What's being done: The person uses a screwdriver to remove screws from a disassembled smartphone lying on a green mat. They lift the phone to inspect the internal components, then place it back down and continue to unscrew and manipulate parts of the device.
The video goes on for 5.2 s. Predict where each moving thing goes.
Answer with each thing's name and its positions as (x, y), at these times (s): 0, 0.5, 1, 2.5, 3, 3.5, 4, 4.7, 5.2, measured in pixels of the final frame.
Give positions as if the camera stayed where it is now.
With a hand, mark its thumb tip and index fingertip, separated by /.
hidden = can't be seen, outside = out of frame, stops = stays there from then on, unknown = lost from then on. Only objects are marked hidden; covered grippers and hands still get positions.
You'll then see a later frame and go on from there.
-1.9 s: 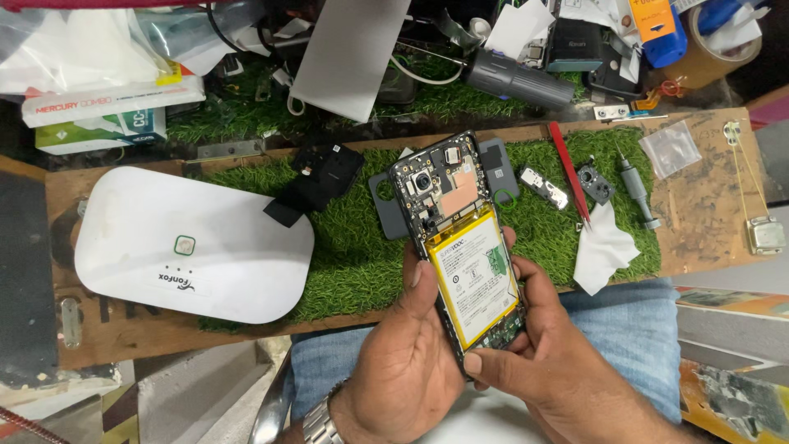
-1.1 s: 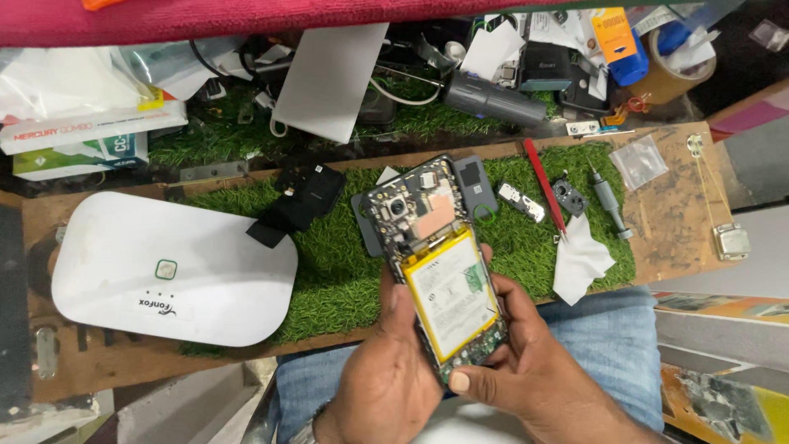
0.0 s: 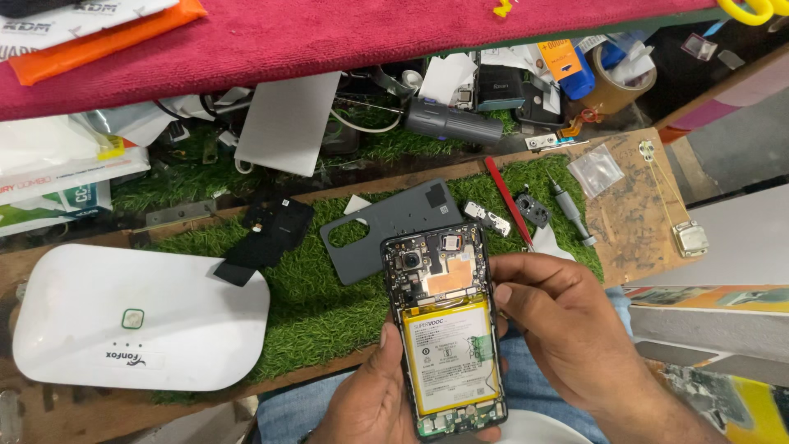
opened smartphone with yellow-edged battery: (445, 332) (442, 332) (436, 326) (399, 283) (404, 289) (425, 298) stops
small silver and black speaker module: (488, 218) (488, 218) (488, 218) (466, 336) (479, 339) (441, 378) (430, 377) (429, 385) (430, 385)
left hand: (385, 324)/(455, 308) (378, 323)/(453, 307) (378, 315)/(453, 302) (388, 372)/(400, 253) (404, 379)/(410, 263) (400, 379)/(424, 263) (411, 381)/(426, 265) (409, 390)/(426, 266) (407, 393)/(426, 268)
right hand: (502, 293)/(474, 274) (496, 305)/(471, 276) (486, 315)/(465, 280) (490, 334)/(481, 309) (499, 321)/(481, 321) (480, 394)/(479, 369) (464, 407)/(448, 366) (476, 411)/(435, 382) (473, 417)/(445, 389)

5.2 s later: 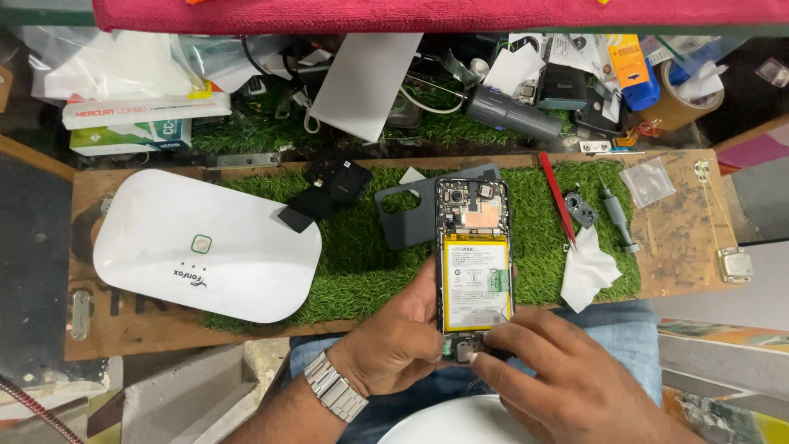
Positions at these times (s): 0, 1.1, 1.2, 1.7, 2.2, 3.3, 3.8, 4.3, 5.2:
opened smartphone with yellow-edged battery: (475, 271) (475, 272) (474, 273) (442, 264) (437, 266) (464, 291) (450, 316) (480, 318) (471, 327)
small silver and black speaker module: (471, 350) (475, 350) (477, 351) (498, 337) (518, 331) (500, 350) hidden hidden hidden
left hand: (451, 351)/(478, 244) (440, 360)/(481, 246) (439, 363)/(482, 247) (469, 352)/(472, 251) (494, 336)/(465, 262) (493, 351)/(468, 269) (501, 339)/(444, 268) (539, 346)/(490, 250) (513, 361)/(462, 269)
right hand: (504, 391)/(484, 357) (505, 379)/(494, 345) (505, 381)/(494, 345) (517, 338)/(494, 326) (519, 329)/(504, 322) (497, 353)/(486, 327) (508, 405)/(502, 396) (532, 322)/(521, 302) (564, 279)/(563, 261)

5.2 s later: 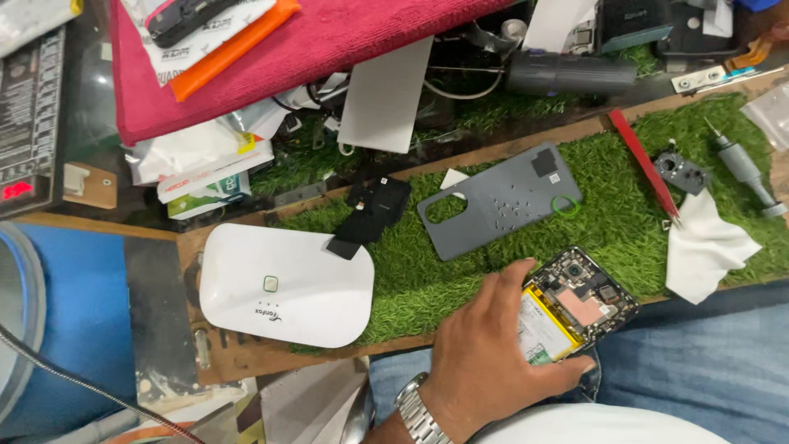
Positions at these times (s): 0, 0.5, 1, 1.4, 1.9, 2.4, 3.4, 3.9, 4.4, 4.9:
opened smartphone with yellow-edged battery: (551, 321) (517, 294) (516, 299) (505, 295) (505, 295) (522, 286) (520, 290) (536, 320) (577, 350) (573, 350)
black motherboard cover with flap: (372, 212) (372, 212) (372, 212) (372, 212) (387, 214) (587, 311) (654, 307) (624, 370) (595, 347) (594, 345)
left hand: (581, 371)/(520, 266) (550, 334)/(530, 243) (554, 338)/(527, 262) (385, 202)/(332, 163) (374, 218)/(360, 190) (547, 294)/(516, 254) (532, 339)/(521, 238) (577, 356)/(537, 281) (572, 352)/(554, 308) (571, 346)/(563, 313)
right hand: (677, 258)/(676, 235) outside (702, 344)/(700, 322) (608, 352)/(587, 330) (576, 364)/(570, 337) (652, 324)/(650, 301) (721, 318)/(714, 293) (693, 377)/(689, 343) (680, 355)/(700, 317) (677, 357)/(693, 324)

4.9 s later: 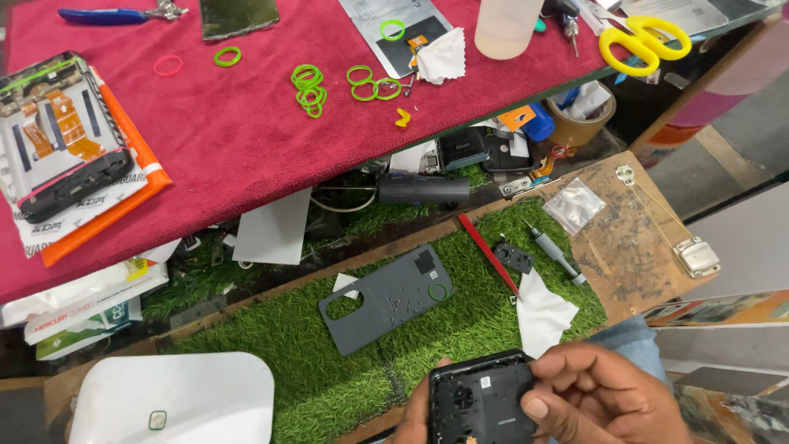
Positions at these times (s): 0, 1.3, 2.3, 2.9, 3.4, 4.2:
opened smartphone with yellow-edged battery: (483, 409) (468, 420) (464, 400) (449, 380) (455, 366) (423, 352)
black motherboard cover with flap: (485, 403) (469, 416) (465, 380) (456, 356) (475, 349) (449, 336)
gray precision screwdriver: (555, 253) (555, 253) (555, 253) (555, 253) (555, 253) (576, 270)
left hand: (467, 410)/(459, 378) (419, 409)/(420, 410) (423, 378)/(434, 360) (436, 341)/(445, 326) (470, 408)/(441, 315) (447, 393)/(416, 318)
right hand: (537, 398)/(543, 366) (509, 402)/(505, 360) (503, 392)/(490, 373) (456, 368)/(460, 342) (562, 277)/(589, 247) (594, 257)/(597, 253)

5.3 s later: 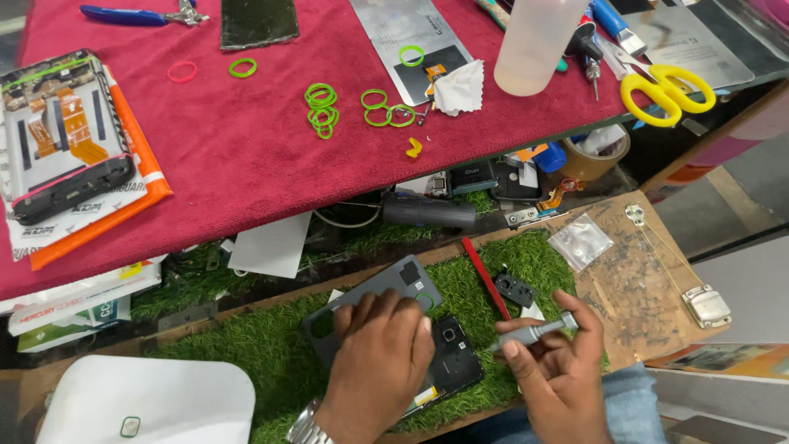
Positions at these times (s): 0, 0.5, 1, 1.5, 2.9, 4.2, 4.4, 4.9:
gray precision screwdriver: (531, 334) (507, 347) (469, 363) (447, 363) (428, 344) (477, 350) (479, 352) hidden
left hand: (426, 328)/(417, 324) (445, 373)/(436, 362) (433, 371)/(431, 356) (438, 383)/(430, 354) (375, 323)/(374, 314) (441, 359)/(437, 350) (455, 363)/(450, 350) (463, 365)/(453, 337)
right hand: (514, 348)/(557, 299) (492, 361)/(537, 310) (464, 375)/(491, 334) (467, 380)/(450, 351) (441, 359)/(442, 318) (494, 363)/(474, 332) (480, 362)/(480, 333) (497, 384)/(448, 348)

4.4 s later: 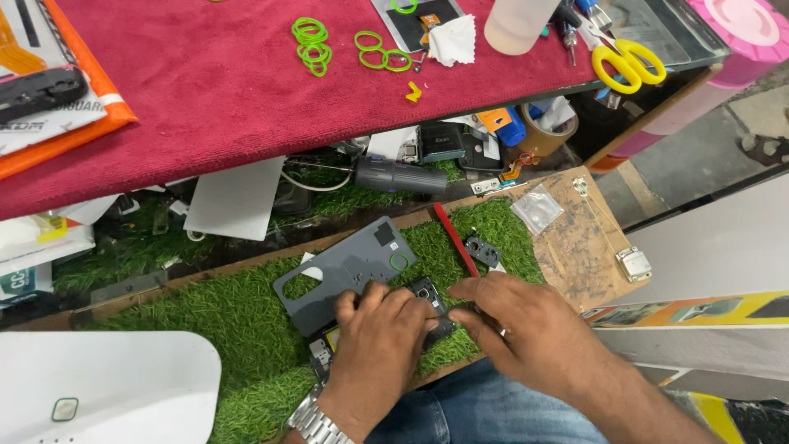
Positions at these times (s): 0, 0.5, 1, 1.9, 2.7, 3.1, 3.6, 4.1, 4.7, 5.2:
gray precision screwdriver: (464, 308) hidden hidden hidden (504, 315) (501, 318) (490, 322) (488, 326) (478, 327) (470, 327)
left hand: (433, 325)/(427, 313) (440, 327)/(430, 301) (352, 282)/(351, 277) (363, 288)/(350, 278) (423, 323)/(412, 321) (437, 326)/(429, 323) (439, 333)/(429, 331) (453, 336)/(448, 326) (451, 340)/(456, 311) (350, 282)/(347, 276)
right hand: (460, 320)/(460, 293) (478, 339)/(432, 307) (455, 316)/(422, 255) (447, 317)/(428, 289) (516, 309)/(504, 291) (511, 315)/(499, 297) (498, 323)/(489, 302) (504, 340)/(484, 312) (508, 349)/(465, 319) (483, 338)/(460, 275)

